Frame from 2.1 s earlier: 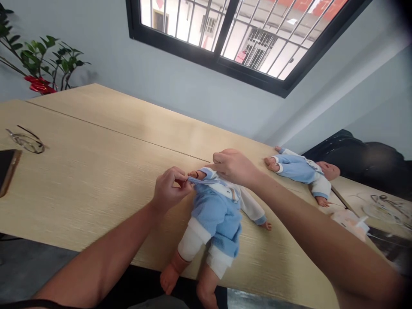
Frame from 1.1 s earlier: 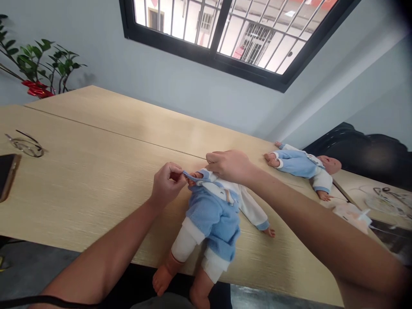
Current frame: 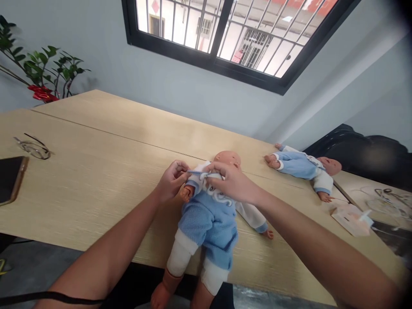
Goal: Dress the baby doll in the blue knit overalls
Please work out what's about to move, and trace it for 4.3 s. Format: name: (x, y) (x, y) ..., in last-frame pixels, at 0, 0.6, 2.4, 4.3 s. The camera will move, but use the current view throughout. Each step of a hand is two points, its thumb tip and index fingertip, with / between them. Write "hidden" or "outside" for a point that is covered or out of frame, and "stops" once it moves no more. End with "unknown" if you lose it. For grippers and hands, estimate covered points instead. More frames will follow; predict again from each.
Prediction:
baby doll in white shirt: (218, 193) (218, 186) (215, 176) (220, 185)
blue knit overalls: (211, 219) (211, 217) (205, 204) (214, 209)
left hand: (190, 173)/(186, 169) (194, 173)/(191, 172) (173, 166)/(175, 167) (229, 173)/(231, 175)
right hand: (206, 179)/(202, 177) (202, 168)/(207, 178) (209, 160)/(217, 166) (261, 215)/(252, 196)

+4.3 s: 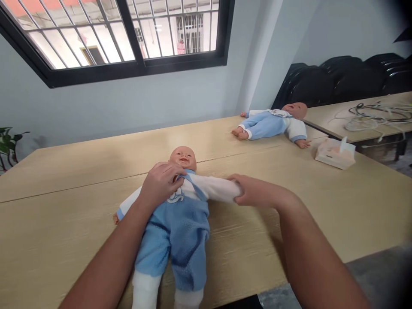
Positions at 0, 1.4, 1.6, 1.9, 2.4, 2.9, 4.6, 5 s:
baby doll in white shirt: (180, 191) (184, 194) (183, 194) (182, 196) (183, 204) (185, 200) (190, 191) (192, 190)
blue knit overalls: (176, 225) (183, 227) (182, 227) (181, 228) (181, 235) (182, 235) (185, 231) (188, 229)
left hand: (181, 175)/(185, 176) (187, 177)/(190, 176) (186, 176)/(185, 180) (187, 177)/(187, 180) (193, 184)/(195, 186) (202, 201)/(199, 192) (179, 186)/(184, 176) (193, 192)/(196, 182)
right hand: (237, 199)/(222, 184) (198, 190)/(191, 185) (202, 188)/(197, 187) (198, 189)/(197, 192) (201, 187)/(201, 191) (205, 184)/(206, 190) (209, 185)/(208, 183) (213, 176)/(217, 187)

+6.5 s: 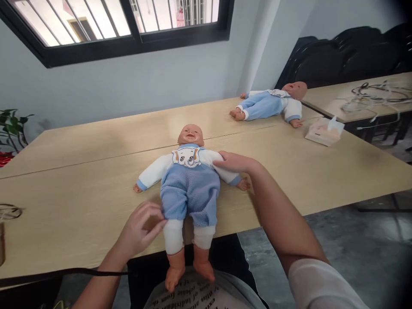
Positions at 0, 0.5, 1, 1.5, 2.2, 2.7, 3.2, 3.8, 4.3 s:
baby doll in white shirt: (189, 158) (186, 161) (183, 161) (183, 162) (186, 161) (186, 153) (190, 148) (188, 148) (185, 147)
blue knit overalls: (189, 187) (189, 185) (185, 188) (184, 189) (185, 195) (184, 184) (188, 176) (185, 177) (183, 172)
left hand: (164, 219)/(163, 218) (161, 226)/(162, 222) (155, 244)/(159, 244) (175, 269)/(180, 262) (202, 266)/(205, 258) (188, 247)/(193, 223) (170, 162)/(172, 161) (162, 160)/(163, 160) (190, 215)/(199, 200)
right hand: (215, 163)/(213, 158) (173, 278)/(175, 276) (172, 264)/(167, 261) (211, 244)/(209, 245) (213, 247)/(208, 243) (201, 223)/(194, 205) (206, 166)/(207, 158) stops

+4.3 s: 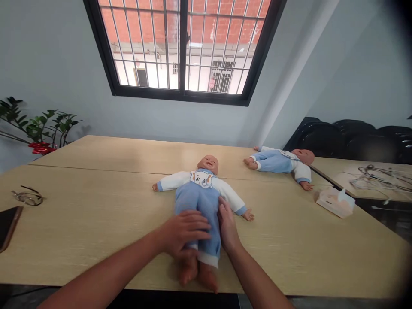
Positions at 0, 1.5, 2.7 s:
right hand: (221, 204)/(218, 196) (215, 199)/(213, 198) (242, 204)/(238, 197)

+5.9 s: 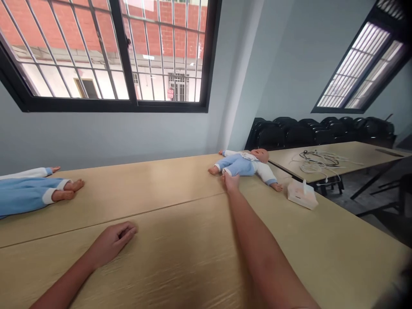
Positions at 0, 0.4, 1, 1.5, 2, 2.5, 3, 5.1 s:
baby doll in white shirt: (250, 159) (237, 171) (181, 211) (157, 220) (158, 217) (158, 227) stops
blue knit overalls: (240, 166) (228, 182) (165, 253) (162, 280) (163, 274) (164, 288) (164, 276) (169, 288)
left hand: (136, 230)/(130, 239) (136, 238)/(136, 242) (100, 279)/(112, 265) (137, 277)/(147, 270) (135, 222)/(142, 211) (128, 232)/(136, 223) (127, 242)/(138, 219) (124, 292)/(137, 284)
right hand: (225, 172)/(233, 171) (219, 201)/(223, 197) (215, 303)/(192, 277) outside/(190, 284) outside/(199, 260) (127, 224)/(119, 229) (138, 215)/(135, 218) (149, 200)/(149, 200)

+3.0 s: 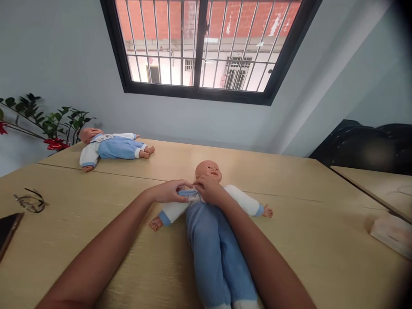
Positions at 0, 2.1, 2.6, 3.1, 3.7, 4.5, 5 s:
blue knit overalls: (212, 237) (219, 245) (215, 247) (210, 249) (217, 257) hidden hidden
left hand: (189, 201)/(195, 189) (189, 230)/(197, 231) (192, 199)/(198, 196) (217, 193)/(227, 189) (216, 195)/(219, 193) (225, 206)/(223, 192) (223, 193)/(221, 185)
right hand: (196, 186)/(192, 187) (207, 177)/(206, 178) (221, 192)/(218, 193) (218, 190)/(217, 195) (260, 246)/(260, 251) unknown

